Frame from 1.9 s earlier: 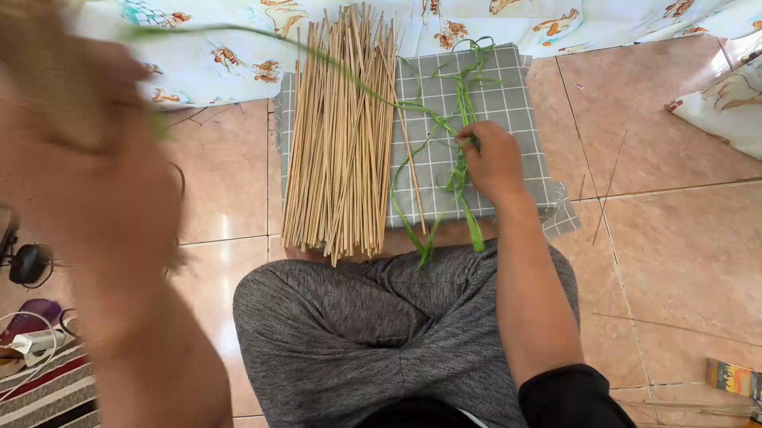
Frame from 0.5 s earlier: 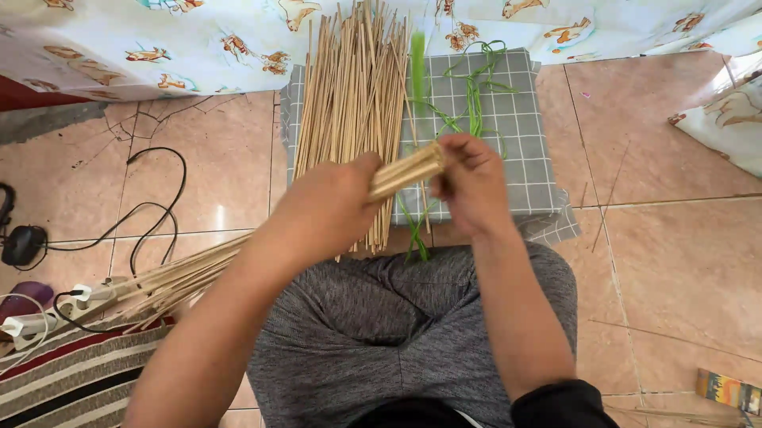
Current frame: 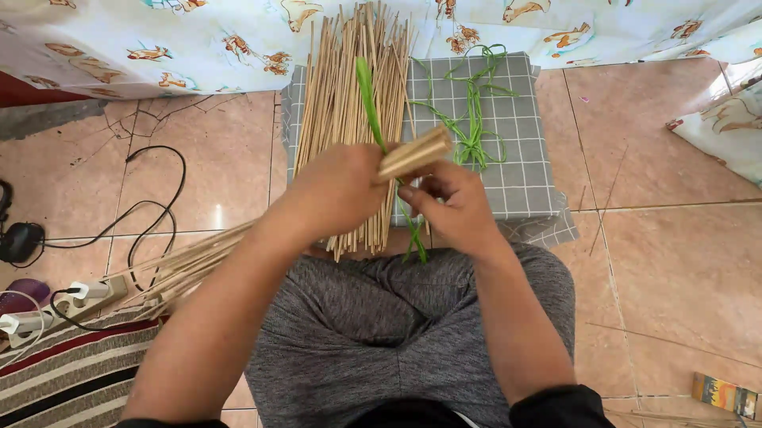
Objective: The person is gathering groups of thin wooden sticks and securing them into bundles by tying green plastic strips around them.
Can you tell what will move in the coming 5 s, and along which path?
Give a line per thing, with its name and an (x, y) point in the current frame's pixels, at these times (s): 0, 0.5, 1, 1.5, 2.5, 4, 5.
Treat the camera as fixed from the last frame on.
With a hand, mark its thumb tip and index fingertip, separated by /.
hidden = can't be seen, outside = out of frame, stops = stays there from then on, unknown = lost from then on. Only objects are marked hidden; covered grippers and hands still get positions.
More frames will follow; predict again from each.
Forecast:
bundle of thin wooden sticks: (256, 238) (244, 204) (207, 216) (228, 237) (240, 251) (288, 268) (250, 258)
green plastic strip: (387, 160) (433, 203) (366, 167) (427, 251) (435, 261) (447, 255) (428, 224)
left hand: (375, 180)/(374, 171) (388, 222)/(379, 223) (334, 171)/(334, 182) (380, 257)/(373, 274) (401, 243)/(390, 255) (418, 256)/(404, 247) (395, 225)/(393, 209)
right hand: (408, 194)/(404, 177) (426, 194)/(425, 196) (381, 228)/(379, 230) (425, 199)/(425, 194) (425, 200)/(428, 197) (467, 171)/(458, 159) (440, 328)/(445, 326)

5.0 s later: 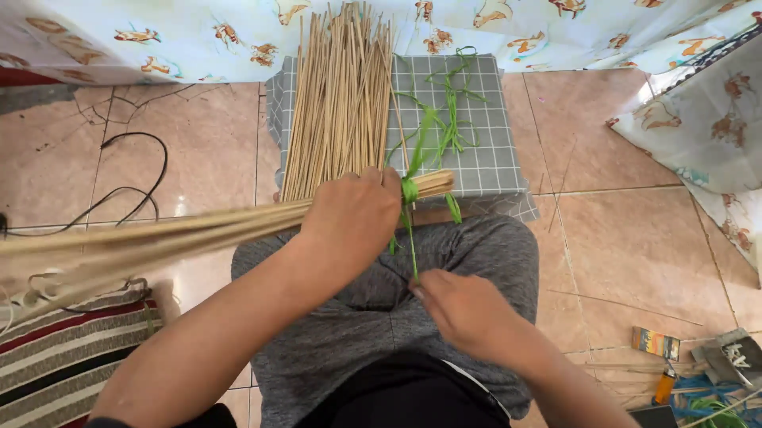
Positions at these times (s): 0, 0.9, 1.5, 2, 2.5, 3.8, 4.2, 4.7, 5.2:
bundle of thin wooden sticks: (238, 226) (252, 228) (214, 223) (248, 216) (249, 251) (379, 290) (364, 256) (365, 250) (365, 247)
green plastic strip: (408, 193) (437, 271) (373, 155) (415, 227) (387, 188) (434, 214) (412, 171) (397, 166) (395, 166)
left hand: (379, 193)/(376, 179) (407, 258)/(414, 249) (349, 170)/(349, 149) (377, 217)/(386, 211) (368, 212)/(371, 188) (426, 209)/(430, 201) (404, 161)/(409, 149) (389, 158)/(396, 140) (388, 157)/(383, 152)
right hand: (421, 287)/(425, 287) (435, 171)/(420, 175) (423, 252)/(419, 255) (465, 144)/(461, 185) (411, 231)/(400, 246) (430, 220)/(439, 234) (426, 171)/(433, 180) (414, 157)/(416, 144) (415, 156)/(416, 152)

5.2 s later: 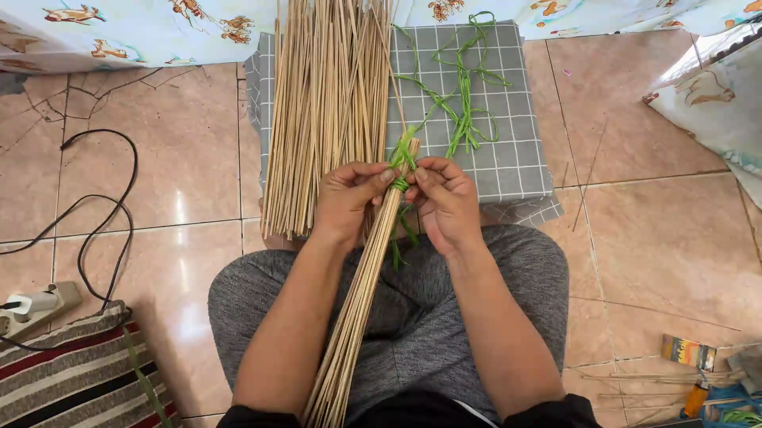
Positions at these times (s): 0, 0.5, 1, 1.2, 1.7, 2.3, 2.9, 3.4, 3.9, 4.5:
green plastic strip: (399, 182) (403, 175) (403, 179) (402, 178) (410, 177) (402, 186) (414, 188) (413, 185) (411, 175) (412, 185)
left hand: (390, 174)/(385, 167) (396, 179)/(393, 168) (399, 183)/(396, 173) (402, 182)/(398, 170) (413, 180)/(407, 168) (411, 177)/(406, 167) (406, 172)/(415, 175) (407, 177)/(399, 200) (413, 170)/(407, 184) (397, 154)/(397, 162)
right hand: (421, 170)/(422, 163) (415, 174)/(415, 164) (410, 179)/(412, 169) (408, 180)/(409, 170) (406, 182)/(409, 176) (414, 165)/(412, 163) (419, 159)/(421, 157) (442, 183)/(452, 155) (418, 178)/(423, 168) (437, 188)/(434, 209)

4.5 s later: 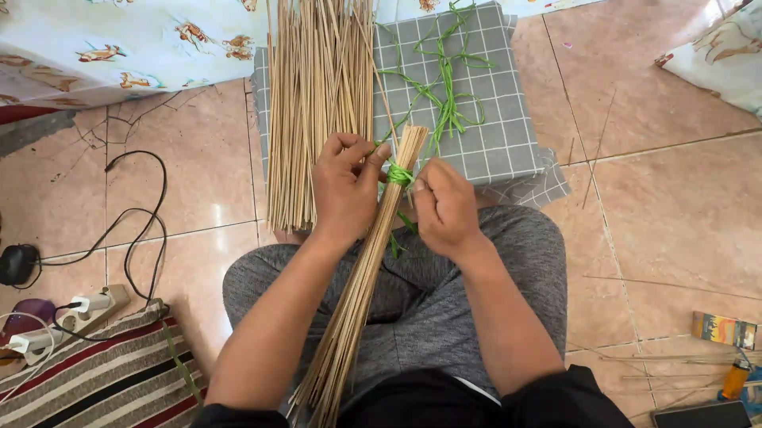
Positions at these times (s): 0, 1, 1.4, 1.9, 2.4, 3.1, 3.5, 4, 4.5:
bundle of thin wooden sticks: (363, 271) (505, 138) (545, 95) (517, 65) (499, 67) (506, 57) (493, 56) stops
green plastic strip: (399, 175) (511, 205) (548, 215) (526, 183) (506, 153) (504, 161) (499, 160) (505, 156) (505, 156)
left hand: (382, 147)/(384, 154) (241, 194)/(248, 177) (258, 212)/(256, 205) (254, 213)/(255, 206) (264, 211)/(266, 207) (284, 195)/(272, 187) (288, 167)/(268, 161) (303, 164)/(290, 169) (304, 164)/(294, 160)
right hand: (421, 176)/(421, 197) (569, 195)/(588, 180) (533, 180)/(566, 166) (518, 129)/(537, 110) (508, 119)/(519, 107) (497, 132)/(533, 103) (498, 124)/(529, 99) (502, 121)/(524, 100) (498, 120)/(517, 101)

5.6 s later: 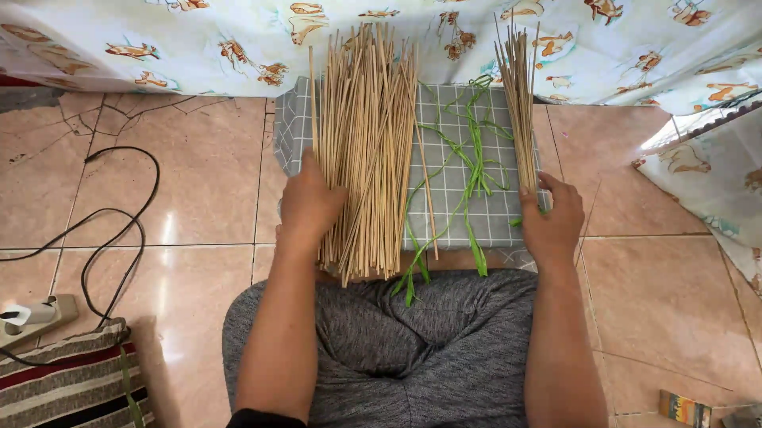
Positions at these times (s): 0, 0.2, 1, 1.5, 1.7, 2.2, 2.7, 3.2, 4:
bundle of thin wooden sticks: hidden (329, 150) (321, 154) (322, 151) (333, 157) (545, 134) (520, 122) (508, 125) (531, 128)
left hand: (336, 191)/(305, 155) (331, 186)/(307, 151) (332, 186)/(314, 162) (337, 176)/(338, 179) (356, 191)/(355, 195) (452, 269)/(449, 263) (468, 213)/(469, 214) (461, 199)/(451, 210) (465, 217)/(465, 200)
right hand: (523, 190)/(539, 177) (524, 190)/(541, 176) (522, 191)/(538, 176) (521, 192)/(538, 179) (527, 186)/(548, 171) (436, 211)/(442, 162) (447, 178)/(461, 167) (441, 161)/(453, 144) (458, 157)/(466, 136)

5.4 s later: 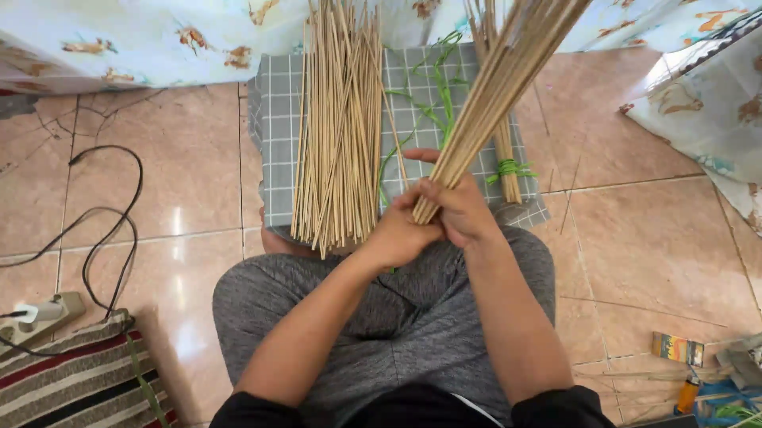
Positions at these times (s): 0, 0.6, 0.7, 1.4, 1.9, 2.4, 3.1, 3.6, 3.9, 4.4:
bundle of thin wooden sticks: (494, 93) (501, 105) (498, 104) (486, 105) (488, 101) (483, 103) (482, 105) (522, 101) (527, 100) (490, 61)
small bunch of thin wooden sticks: hidden hidden hidden hidden (312, 137) (309, 135) (357, 148) (396, 96) (386, 89) (384, 78)
left hand: (436, 232)/(439, 231) (331, 170)/(320, 167) (333, 171)/(320, 173) (327, 165)/(315, 159) (315, 159)/(310, 161) (324, 160)/(308, 156) (348, 165)/(379, 177) (395, 150)/(405, 164) (386, 141)/(404, 159) (389, 142)/(413, 146)
right hand: (414, 185)/(411, 153) (441, 169)/(432, 169) (436, 172)/(428, 170) (431, 172)/(426, 170) (429, 173)/(426, 169) (426, 174)/(424, 169) (427, 169)/(423, 166) (448, 155)/(438, 158) (449, 154)/(438, 156) (412, 125)/(400, 136)

